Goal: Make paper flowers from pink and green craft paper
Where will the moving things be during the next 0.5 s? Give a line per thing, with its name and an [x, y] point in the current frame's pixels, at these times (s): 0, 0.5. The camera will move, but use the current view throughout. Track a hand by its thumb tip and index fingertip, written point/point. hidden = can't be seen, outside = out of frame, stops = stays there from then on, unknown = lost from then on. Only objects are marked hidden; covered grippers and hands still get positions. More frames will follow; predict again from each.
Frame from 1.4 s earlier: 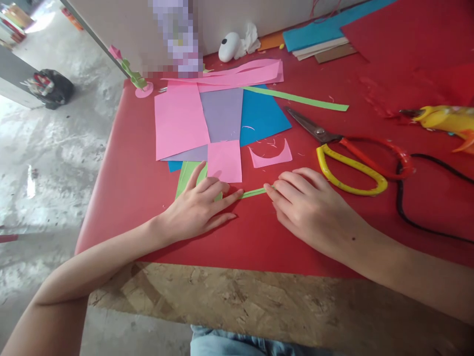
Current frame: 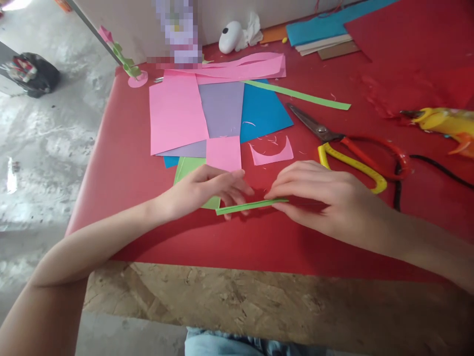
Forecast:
folded green paper strip: [251, 206] [269, 221]
left hand: [251, 178]/[254, 201] [290, 206]/[292, 221]
right hand: [274, 200]/[268, 201] [306, 201]/[288, 204]

